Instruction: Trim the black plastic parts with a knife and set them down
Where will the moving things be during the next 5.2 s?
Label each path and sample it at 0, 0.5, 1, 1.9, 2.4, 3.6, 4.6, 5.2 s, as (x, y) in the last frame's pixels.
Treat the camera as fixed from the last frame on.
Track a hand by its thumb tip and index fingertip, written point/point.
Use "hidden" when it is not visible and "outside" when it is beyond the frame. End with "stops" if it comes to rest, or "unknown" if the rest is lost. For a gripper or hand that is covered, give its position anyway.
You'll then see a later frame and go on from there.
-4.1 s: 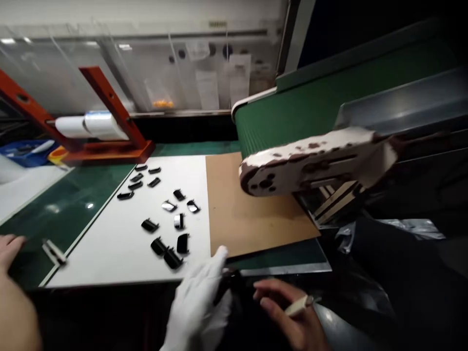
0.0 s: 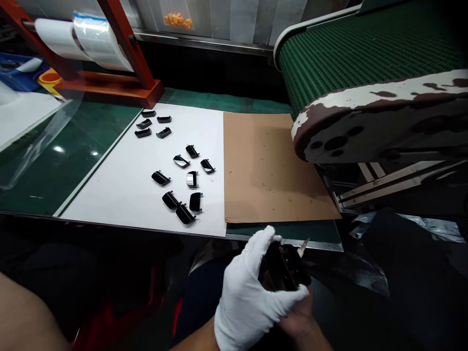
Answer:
cream-handled trimming knife: hidden (298, 254) (303, 266) (313, 290) (351, 272) (357, 257) (346, 264) (309, 264)
glossy black plastic part: (273, 266) (270, 265) (271, 272) (267, 281) (282, 297) (240, 196) stops
glossy black plastic part: (295, 267) (288, 263) (313, 261) (287, 283) (336, 283) (306, 251) (276, 252) (266, 280)
black plastic sprue: hidden hidden (289, 263) (300, 275) (307, 284) (330, 250) (293, 254) (281, 277)
left hand: (300, 291)/(271, 228) (287, 281)/(266, 229) (286, 289)/(281, 245) (273, 302)/(275, 273) (307, 314)/(302, 271) (287, 253)/(273, 193) (278, 257)/(280, 230) (279, 291)/(275, 255)

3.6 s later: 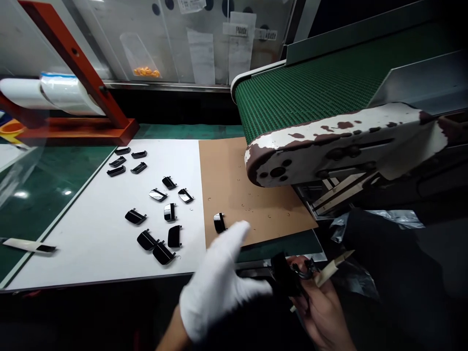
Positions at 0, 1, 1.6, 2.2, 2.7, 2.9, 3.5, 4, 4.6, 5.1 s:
cream-handled trimming knife: (327, 272) (318, 282) (288, 289) (276, 290) (429, 254) (388, 265) (279, 301) (272, 295) (265, 296) (264, 298)
glossy black plastic part: (284, 274) (255, 283) (248, 318) (256, 299) (267, 307) (256, 303) (247, 316) (249, 325) (247, 319) (246, 314)
black plastic sprue: (304, 269) (272, 280) (264, 310) hidden hidden hidden hidden hidden hidden hidden
left hand: (266, 281)/(245, 220) (260, 286)/(256, 256) (265, 326)/(255, 285) (253, 302)/(251, 272) (280, 331)/(273, 277) (281, 328)/(263, 258) (284, 350)/(261, 272) outside/(268, 280) (281, 349)/(269, 281) (278, 339)/(267, 282)
right hand: (298, 268)/(291, 265) (283, 277)/(272, 266) (262, 294)/(262, 303) (263, 291)/(260, 294) (406, 253)/(424, 252) (393, 261)/(376, 255) (289, 306)/(273, 302) outside/(274, 315) outside/(274, 315) outside/(274, 311)

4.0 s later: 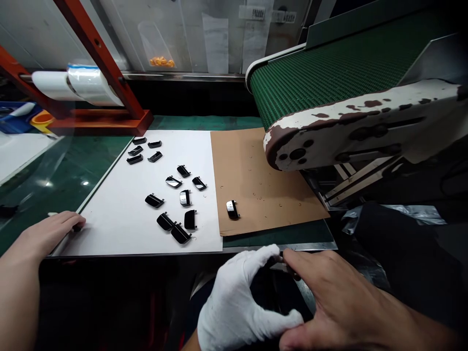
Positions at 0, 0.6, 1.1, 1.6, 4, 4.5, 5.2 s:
cream-handled trimming knife: (287, 267) (280, 267) (279, 270) (279, 274) hidden hidden (312, 274)
glossy black plastic part: (233, 210) (233, 210) (233, 210) (233, 210) (231, 210) (253, 234) (254, 255)
glossy black plastic part: (268, 287) (266, 283) (264, 280) (264, 279) (160, 186) stops
left hand: (298, 314)/(285, 253) (296, 311)/(284, 254) (292, 304)/(282, 257) (295, 302)/(280, 253) (240, 208)/(236, 193) (269, 260)/(249, 200) (283, 283)/(261, 218)
right hand: (277, 349)/(288, 285) (281, 344)/(288, 285) (279, 336)/(287, 284) (281, 331)/(287, 282) unknown

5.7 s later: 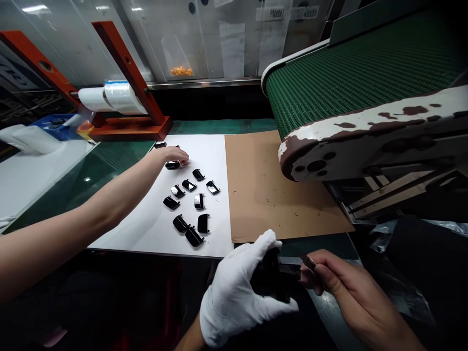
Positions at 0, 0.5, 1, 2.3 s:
cream-handled trimming knife: (306, 267) (302, 271) (301, 270) (294, 272)
glossy black plastic part: (269, 275) (277, 285) (279, 284) (272, 275)
left hand: (300, 313)/(275, 231) (319, 329)/(283, 237) (321, 328)/(286, 239) (297, 298)/(269, 235)
right hand: (314, 267)/(301, 275) outside/(311, 288) outside/(309, 284) (290, 331)/(305, 280)

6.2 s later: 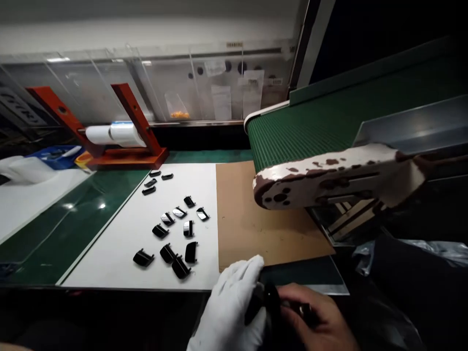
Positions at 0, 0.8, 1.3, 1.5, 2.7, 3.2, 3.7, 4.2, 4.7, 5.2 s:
cream-handled trimming knife: (301, 309) (299, 328) (345, 307) (347, 309) hidden hidden hidden (296, 330) (328, 324) (326, 305)
glossy black plastic part: (254, 302) (276, 286) (273, 297) (271, 301) (264, 302) (269, 306) (267, 308) (256, 331) (239, 246) (239, 241)
glossy black plastic part: (273, 304) (325, 289) (325, 299) (329, 306) (309, 294) (308, 311) (298, 313) (270, 330) (299, 296) (285, 303)
black plastic sprue: hidden (298, 288) (299, 298) (299, 301) (288, 297) (289, 305) (283, 305) (302, 301) (322, 296) (310, 301)
left hand: (257, 301)/(261, 261) (283, 339)/(251, 254) (306, 345)/(279, 255) outside/(283, 257) (297, 334)/(264, 262) outside/(269, 264) outside/(266, 266) outside/(279, 334) (244, 253)/(241, 228) outside/(296, 255)
right hand: (277, 307)/(270, 305) (306, 289)/(302, 293) (312, 305)/(307, 305) (316, 312)/(307, 306) (291, 297)/(289, 302) unknown

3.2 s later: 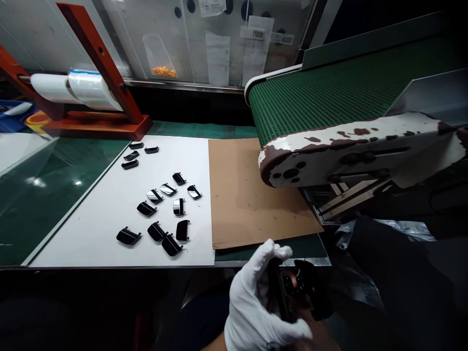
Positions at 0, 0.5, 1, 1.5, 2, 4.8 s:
cream-handled trimming knife: hidden hidden (291, 301) (325, 296) (323, 279) (311, 286)
glossy black plastic part: (276, 288) (268, 285) (253, 304) (233, 224) (234, 219) (234, 219)
glossy black plastic part: (314, 289) (297, 288) (265, 301) (297, 271) (283, 279) (258, 276)
black plastic sprue: (293, 283) (281, 281) (301, 276) (320, 271) (309, 276) hidden
left hand: (321, 336)/(271, 242) (305, 327)/(265, 244) (270, 331)/(273, 304) (238, 231)/(235, 207) (314, 329)/(299, 233) (284, 298)/(267, 246)

